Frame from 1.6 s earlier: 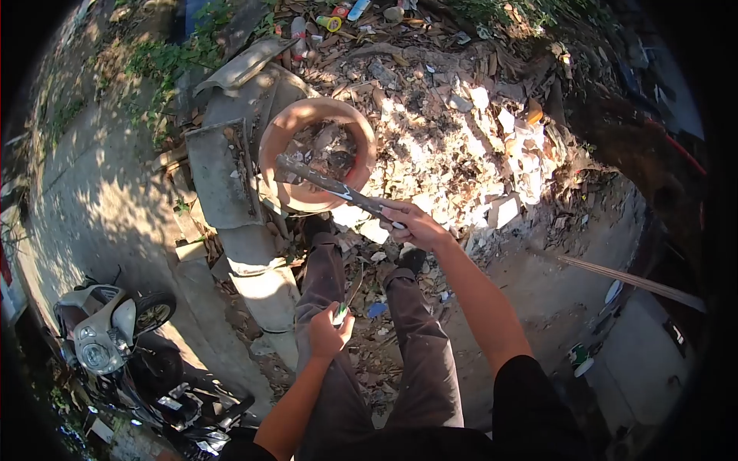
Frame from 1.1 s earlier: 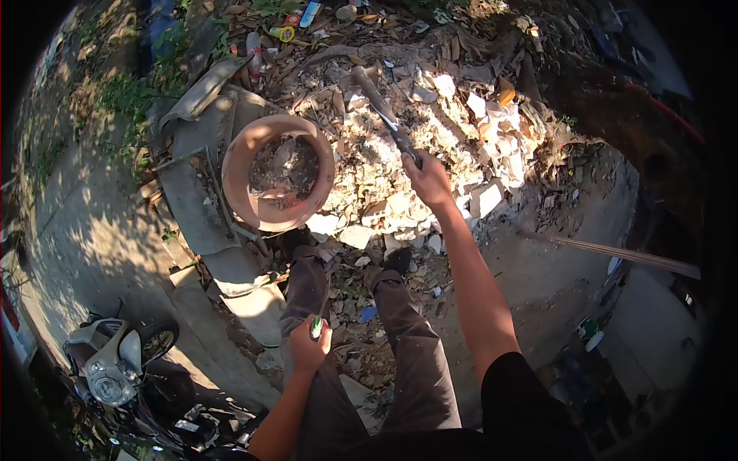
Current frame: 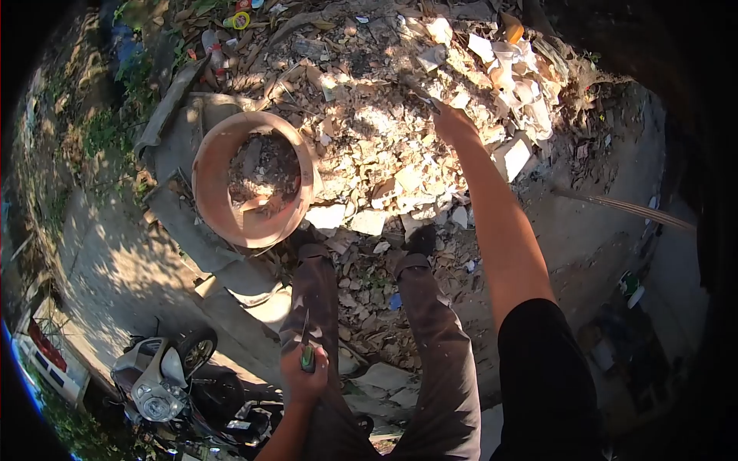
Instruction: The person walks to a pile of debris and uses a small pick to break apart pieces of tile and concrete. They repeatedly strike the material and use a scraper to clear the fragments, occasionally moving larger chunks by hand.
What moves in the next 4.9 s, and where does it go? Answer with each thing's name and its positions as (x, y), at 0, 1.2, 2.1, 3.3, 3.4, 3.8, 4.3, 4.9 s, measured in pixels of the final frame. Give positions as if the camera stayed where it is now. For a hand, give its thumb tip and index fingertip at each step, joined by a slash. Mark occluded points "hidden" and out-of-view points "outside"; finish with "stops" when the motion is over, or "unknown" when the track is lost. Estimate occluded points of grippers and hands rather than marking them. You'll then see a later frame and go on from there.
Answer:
small metal pick with dark handle: (424, 97) (466, 173) (211, 248) (460, 180) (496, 184) (513, 157) (479, 78) (457, 106)
green-handled scraper: (307, 343) (307, 353) (258, 352) (283, 338) (284, 333) (295, 334) (271, 338) (272, 333)
left hand: (319, 351)/(310, 350) (317, 362)/(313, 367) (268, 363)/(270, 364) (299, 345)/(299, 352) (301, 344)/(301, 350) (310, 340)/(310, 347) (303, 339)/(304, 345) (298, 339)/(294, 342)
right hand: (435, 114)/(435, 100) (500, 184)/(497, 183) (241, 256)/(236, 247) (466, 217)/(458, 231) (493, 214)/(486, 230) (518, 177)/(515, 189) (478, 100)/(485, 92) (468, 128)/(466, 120)

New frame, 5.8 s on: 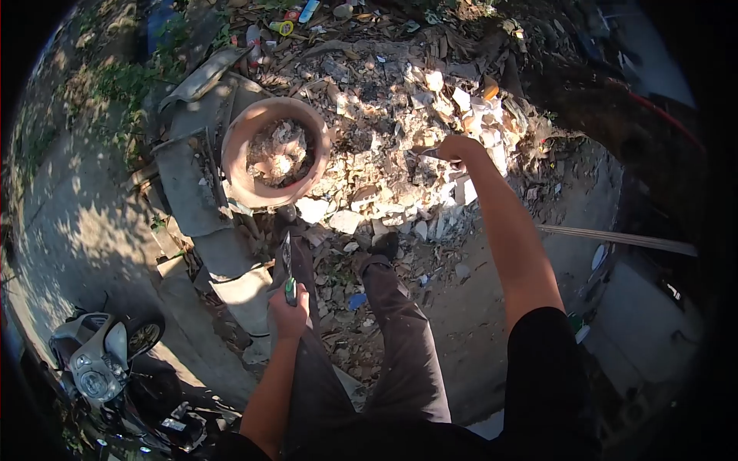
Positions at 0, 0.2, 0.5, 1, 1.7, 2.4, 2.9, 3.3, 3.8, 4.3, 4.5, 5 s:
small metal pick with dark handle: (431, 152) (428, 148) (384, 144) (250, 169) (285, 164) (486, 165) (466, 129) (469, 150) (458, 155) (452, 164) (450, 172) (435, 175)
green-handled scraper: (289, 274) (287, 275) (279, 278) (277, 290) (287, 286) (287, 279) (299, 267) (303, 262) (301, 269) (293, 274) stops
left hand: (302, 286)/(299, 290) (298, 287)/(296, 291) (290, 290)/(289, 292) (287, 301)/(289, 302) (299, 297)/(295, 298) (303, 287)/(301, 292) (322, 277)/(316, 281) (323, 274)/(320, 282) (321, 279)/(319, 286) (314, 282)/(312, 287) (307, 286)/(306, 290) (307, 290)/(306, 294)
right hand: (445, 154)/(447, 162) (446, 149)/(453, 161) (416, 142)/(424, 152) (275, 180)/(272, 162) (319, 211)/(319, 189) (474, 185)/(479, 180) (460, 148)/(466, 143) (463, 169)/(469, 165) (456, 172)/(460, 165) (438, 183)/(448, 180) (444, 187)/(450, 187) (424, 189)/(426, 189)

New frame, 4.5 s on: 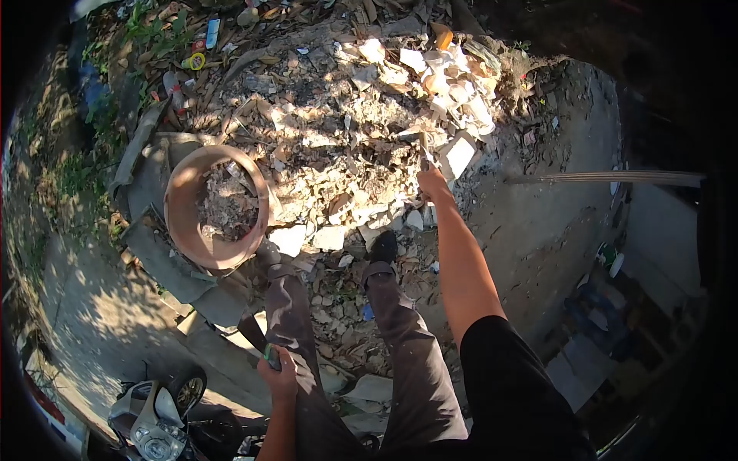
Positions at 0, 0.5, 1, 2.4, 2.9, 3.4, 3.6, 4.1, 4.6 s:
small metal pick with dark handle: (423, 152) (405, 163) (399, 171) (197, 217) (194, 250) (298, 180) (387, 175) (304, 217) (377, 169)
green-handled scraper: (262, 345) (262, 345) (267, 344) (260, 352) (258, 352) (264, 347) (270, 345) (282, 341) (282, 345)
left hand: (283, 349)/(284, 354) (285, 354)/(286, 357) (287, 349)/(288, 354) (272, 358)/(277, 361) (270, 358)/(274, 362) (278, 352)/(281, 358) (284, 350)/(287, 356) (301, 348)/(302, 353) (304, 344)/(304, 348)
right hand: (420, 173)/(429, 170) (395, 185)/(400, 183) (419, 174)/(426, 183) (224, 235)/(227, 215) (259, 271)/(219, 257) (337, 242)/(332, 205) (399, 216)/(399, 202) (338, 222)/(326, 214) (402, 168)/(394, 159)

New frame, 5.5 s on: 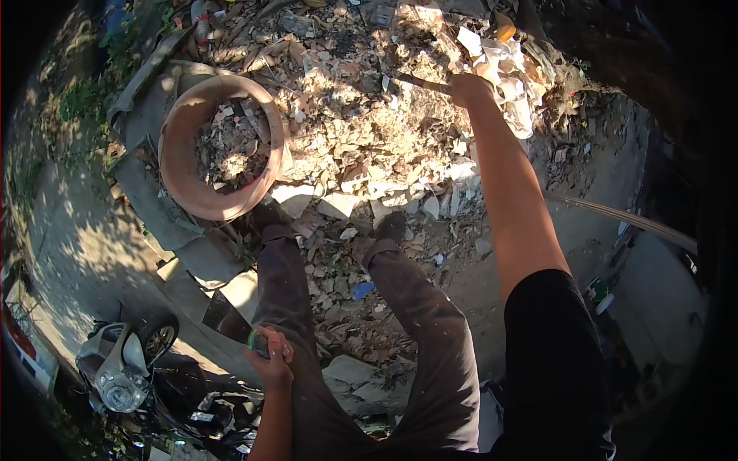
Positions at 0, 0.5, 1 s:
small metal pick with dark handle: (427, 84) (451, 128) (459, 122)
green-handled scraper: (239, 328) (258, 323) (253, 321)
right hand: (456, 91)/(461, 88) (468, 144)/(475, 139) (503, 139)/(495, 128)

